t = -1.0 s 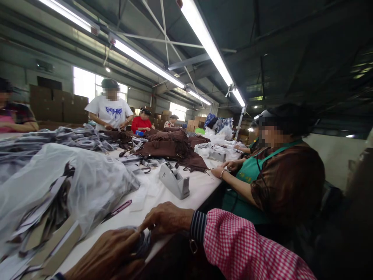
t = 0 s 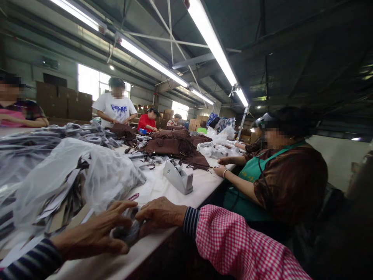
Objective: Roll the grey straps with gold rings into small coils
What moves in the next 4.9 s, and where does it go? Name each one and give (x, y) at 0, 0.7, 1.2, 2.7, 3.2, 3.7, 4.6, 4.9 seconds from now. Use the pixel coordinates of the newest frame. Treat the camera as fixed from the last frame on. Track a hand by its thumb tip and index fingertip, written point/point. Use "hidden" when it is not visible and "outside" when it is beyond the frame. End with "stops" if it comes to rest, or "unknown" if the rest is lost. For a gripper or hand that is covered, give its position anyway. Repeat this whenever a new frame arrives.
grey coiled strap with gold ring: (129, 227) (133, 219) (136, 217) hidden hidden hidden (128, 214) (136, 215)
tan and white paper strip: hidden hidden hidden hidden (71, 229) (73, 220) (150, 222) (153, 224)
left hand: (123, 249)/(136, 228) (135, 234)/(141, 221) (137, 229)/(137, 224) unknown
right hand: (138, 234)/(139, 226) (141, 226)/(138, 220) (141, 226)/(140, 221) (86, 231)/(84, 236) (83, 228)/(84, 233) (64, 238)/(75, 233) (153, 230)/(152, 235) (152, 222)/(146, 228)

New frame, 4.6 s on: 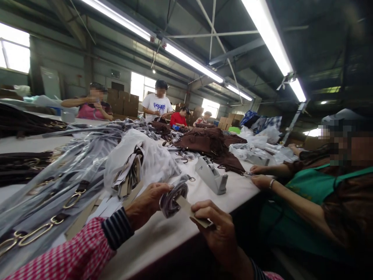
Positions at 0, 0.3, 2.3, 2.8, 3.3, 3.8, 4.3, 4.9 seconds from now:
grey coiled strap with gold ring: (173, 199) (179, 202) (176, 210) (173, 208) (171, 200) (174, 205) (178, 204) (177, 201)
tan and white paper strip: (192, 212) (193, 214) (177, 211) (176, 206) (174, 201) (178, 205) stops
right hand: (194, 220)/(194, 225) (192, 213)/(188, 216) (183, 207)/(179, 213) (183, 208)/(178, 210) (176, 209)/(176, 202) (181, 209)/(180, 200) (226, 172)/(226, 177) (225, 172)/(227, 173)

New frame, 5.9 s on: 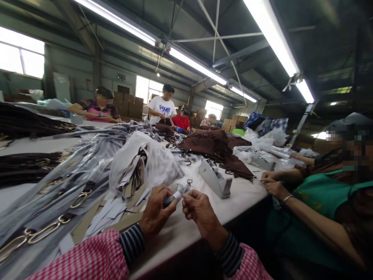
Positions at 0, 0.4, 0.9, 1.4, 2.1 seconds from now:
grey coiled strap with gold ring: (175, 195) (174, 196) (179, 195) (180, 206) (180, 166)
right hand: (184, 194)/(187, 200) (178, 195)/(183, 201) (182, 192)/(183, 202) (187, 211)/(182, 208) (188, 168)/(180, 165)

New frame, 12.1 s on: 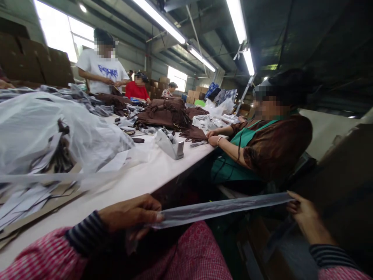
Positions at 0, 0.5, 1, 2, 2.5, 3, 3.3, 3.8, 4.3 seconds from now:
long grey plastic-sleeved strap with gold ring: (224, 208) (165, 211) (180, 182) (183, 183) (212, 167) (200, 165) (195, 167) (184, 181) (180, 166)

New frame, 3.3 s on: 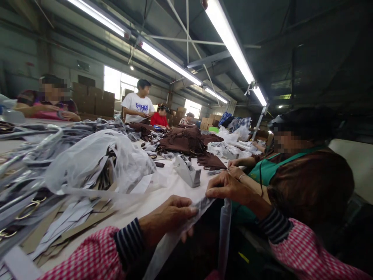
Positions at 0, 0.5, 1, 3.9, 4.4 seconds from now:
long grey plastic-sleeved strap with gold ring: (219, 200) (208, 213) (205, 198) hidden (173, 196)
left hand: (200, 210)/(197, 222) (194, 224)/(187, 233) (191, 210)/(195, 213) unknown
right hand: (206, 196)/(212, 201) (218, 226)/(204, 207) (203, 198)/(197, 196) (210, 195)/(206, 185) unknown

